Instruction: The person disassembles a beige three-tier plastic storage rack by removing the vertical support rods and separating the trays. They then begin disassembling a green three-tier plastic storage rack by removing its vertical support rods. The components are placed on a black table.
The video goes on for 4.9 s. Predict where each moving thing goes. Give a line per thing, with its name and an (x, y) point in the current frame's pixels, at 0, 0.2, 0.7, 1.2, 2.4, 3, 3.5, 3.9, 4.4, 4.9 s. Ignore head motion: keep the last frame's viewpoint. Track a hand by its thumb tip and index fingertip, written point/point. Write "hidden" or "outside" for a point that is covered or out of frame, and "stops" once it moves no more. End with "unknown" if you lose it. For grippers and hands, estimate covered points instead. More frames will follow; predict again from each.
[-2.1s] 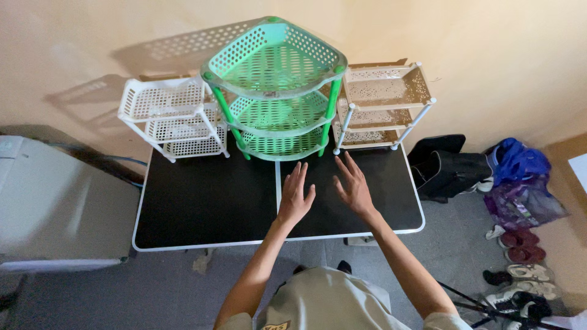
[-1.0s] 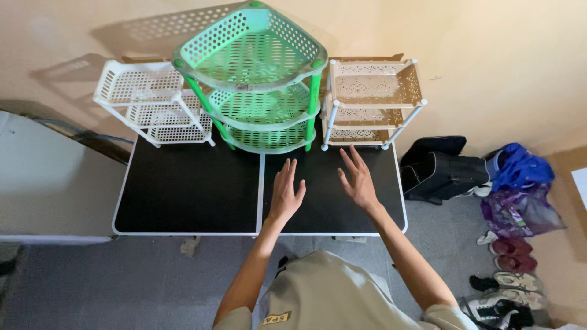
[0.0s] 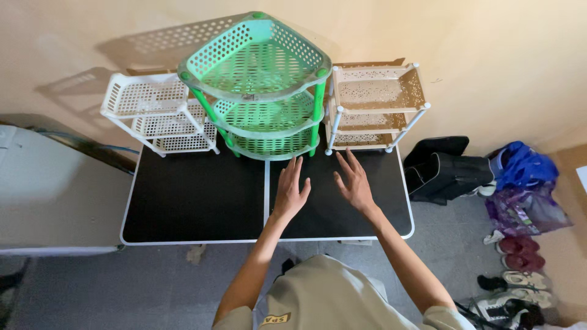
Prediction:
beige tiered plastic rack: (371, 110) (371, 110) (371, 110) (371, 110) (376, 175) (334, 200) (331, 201) stops
beige perforated tray: (378, 89) (378, 89) (378, 89) (378, 89) (344, 157) (292, 189) (291, 182) stops
left hand: (308, 180)/(299, 157) (307, 179)/(298, 157) (325, 186)/(323, 170) (381, 125)/(385, 104) (355, 181)/(348, 174) (313, 197)/(310, 199) (314, 185)/(308, 185) (309, 182)/(307, 176) (308, 185)/(305, 182) (303, 182)/(302, 178)
right hand: (335, 174)/(338, 152) (335, 177)/(340, 155) (377, 188)/(383, 173) (410, 125)/(433, 104) (393, 173)/(399, 174) (326, 204)/(323, 198) (322, 191)/(328, 196) (320, 191)/(320, 189) (318, 194)/(328, 198) (316, 194)/(323, 189)

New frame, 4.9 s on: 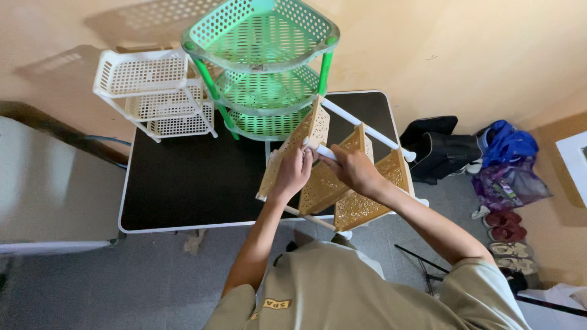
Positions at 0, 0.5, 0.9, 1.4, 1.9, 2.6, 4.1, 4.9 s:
beige tiered plastic rack: (334, 171) (333, 168) (333, 167) (331, 167) (332, 168) (343, 171) (360, 186) (358, 186)
beige perforated tray: (295, 149) (293, 147) (292, 146) (291, 146) (292, 146) (302, 148) (322, 155) (322, 152)
left hand: (310, 152)/(308, 149) (308, 154)/(305, 152) (306, 151)/(303, 141) (306, 151)/(303, 142) (306, 151)/(303, 149) (303, 183)/(303, 173) (324, 144)/(321, 134) (321, 145)/(320, 140)
right hand: (324, 162)/(331, 158) (325, 163)/(331, 165) (324, 162)/(331, 158) (323, 160)/(330, 164) (323, 162)/(328, 161) (345, 129)/(351, 140) (338, 149)/(348, 165) (335, 158)/(339, 158)

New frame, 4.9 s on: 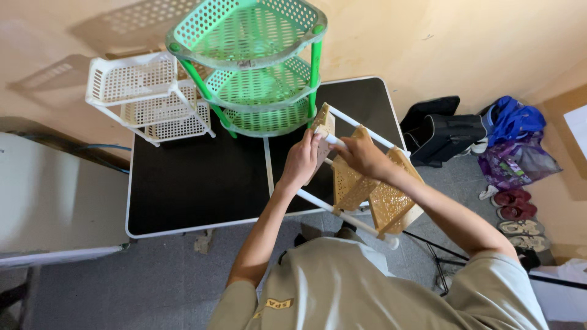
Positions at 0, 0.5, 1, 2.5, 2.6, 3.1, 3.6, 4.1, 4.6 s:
beige tiered plastic rack: (358, 174) (357, 170) (357, 167) (368, 161) (364, 161) (356, 156) (359, 152) stops
beige perforated tray: (318, 142) (315, 136) (315, 133) (328, 121) (324, 123) (318, 122) (319, 120) (320, 119) (317, 115)
left hand: (318, 135)/(317, 130) (318, 136)/(318, 131) (314, 132)/(314, 124) (336, 137)/(326, 117) (342, 130)/(335, 112) (334, 123)/(332, 117) (331, 120)/(328, 118) (326, 119)/(325, 113) (323, 123)/(321, 106)
right hand: (333, 147)/(337, 147) (338, 142)/(344, 161) (332, 148)/(347, 147) (360, 123)/(362, 124) (356, 130)/(359, 131) (351, 125)/(358, 140) (344, 124)/(357, 130) (341, 125)/(351, 138) (341, 133)/(351, 139)

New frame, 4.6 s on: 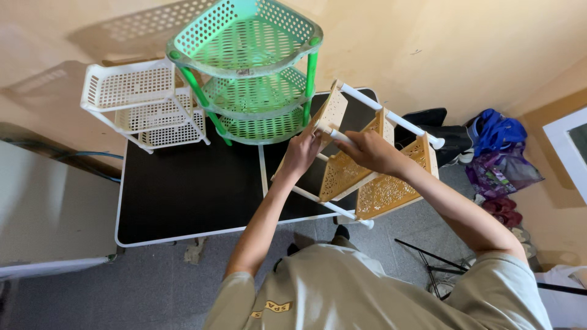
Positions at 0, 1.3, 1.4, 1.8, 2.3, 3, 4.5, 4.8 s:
beige tiered plastic rack: (356, 160) (373, 183) (374, 184) (371, 176) (373, 175) (374, 171) (350, 181) (348, 181)
beige perforated tray: (315, 128) (330, 154) (329, 154) (323, 146) (320, 145) (321, 151) (355, 158) (352, 165)
left hand: (320, 135)/(318, 119) (340, 132)/(336, 132) (338, 135)/(335, 132) (327, 131)/(322, 130) (322, 133)/(319, 128) (319, 140)/(328, 144) (303, 152)/(295, 133) (301, 143)/(303, 135)
right hand: (338, 145)/(347, 151) (352, 140)/(353, 144) (352, 141)/(353, 143) (346, 141)/(358, 141) (351, 145)/(360, 141) (366, 153)/(377, 152) (382, 145)/(382, 147) (381, 149)/(379, 154)

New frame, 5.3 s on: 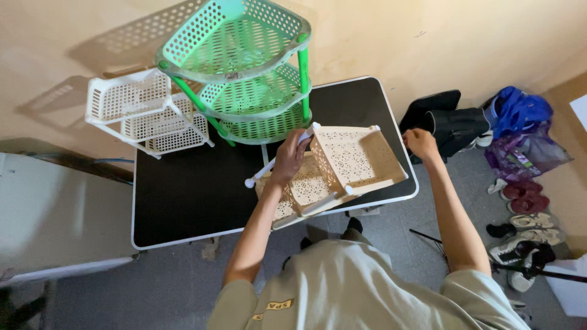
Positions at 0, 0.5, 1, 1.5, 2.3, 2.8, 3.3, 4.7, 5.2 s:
beige tiered plastic rack: (312, 182) (309, 183) (311, 183) (323, 188) (330, 170) (330, 169) (331, 167) (327, 168) (324, 166)
beige perforated tray: (358, 158) (355, 156) (360, 158) (372, 128) (410, 126) (429, 130) (395, 119) (369, 118) (358, 92)
white support rod: hidden hidden hidden (392, 193) (394, 165) (388, 170) (382, 174) (379, 180) (374, 180)
left hand: (306, 140)/(305, 133) (318, 140)/(314, 133) (323, 146)/(315, 142) (331, 149)/(319, 143) (303, 139)/(301, 139) (286, 146)/(285, 152) (288, 156)/(278, 138) (273, 188)/(279, 181) (272, 191)/(278, 186)
right hand: (404, 127)/(406, 138) (318, 132)/(323, 123) (328, 141)/(327, 133) (334, 144)/(332, 136) (400, 87)/(400, 81) (426, 96)/(427, 89) (383, 81)/(386, 73) (371, 129)/(368, 123) (359, 102)/(356, 101)

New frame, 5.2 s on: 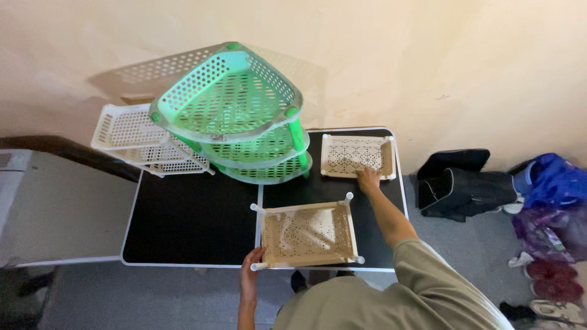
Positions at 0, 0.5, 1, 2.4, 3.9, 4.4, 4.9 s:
beige tiered plastic rack: (307, 235) (308, 236) (314, 237) (283, 238) (92, 219) (139, 233) (116, 252)
beige perforated tray: (358, 156) (357, 155) (351, 167) stops
white support rod: (356, 259) (356, 259) (363, 262) (367, 302) (247, 279) (189, 312) (192, 303)
left hand: (246, 256)/(257, 248) (243, 256)/(255, 247) (272, 249)/(271, 233) (295, 290)/(288, 275) (135, 257)/(119, 255) (179, 260)/(158, 250) (186, 268)/(132, 249)
right hand: (354, 171)/(352, 168) (353, 172)/(361, 160) (361, 237)/(355, 227) (341, 286)/(336, 289) (246, 282)/(245, 284) (198, 313)/(187, 296) (208, 301)/(192, 279)

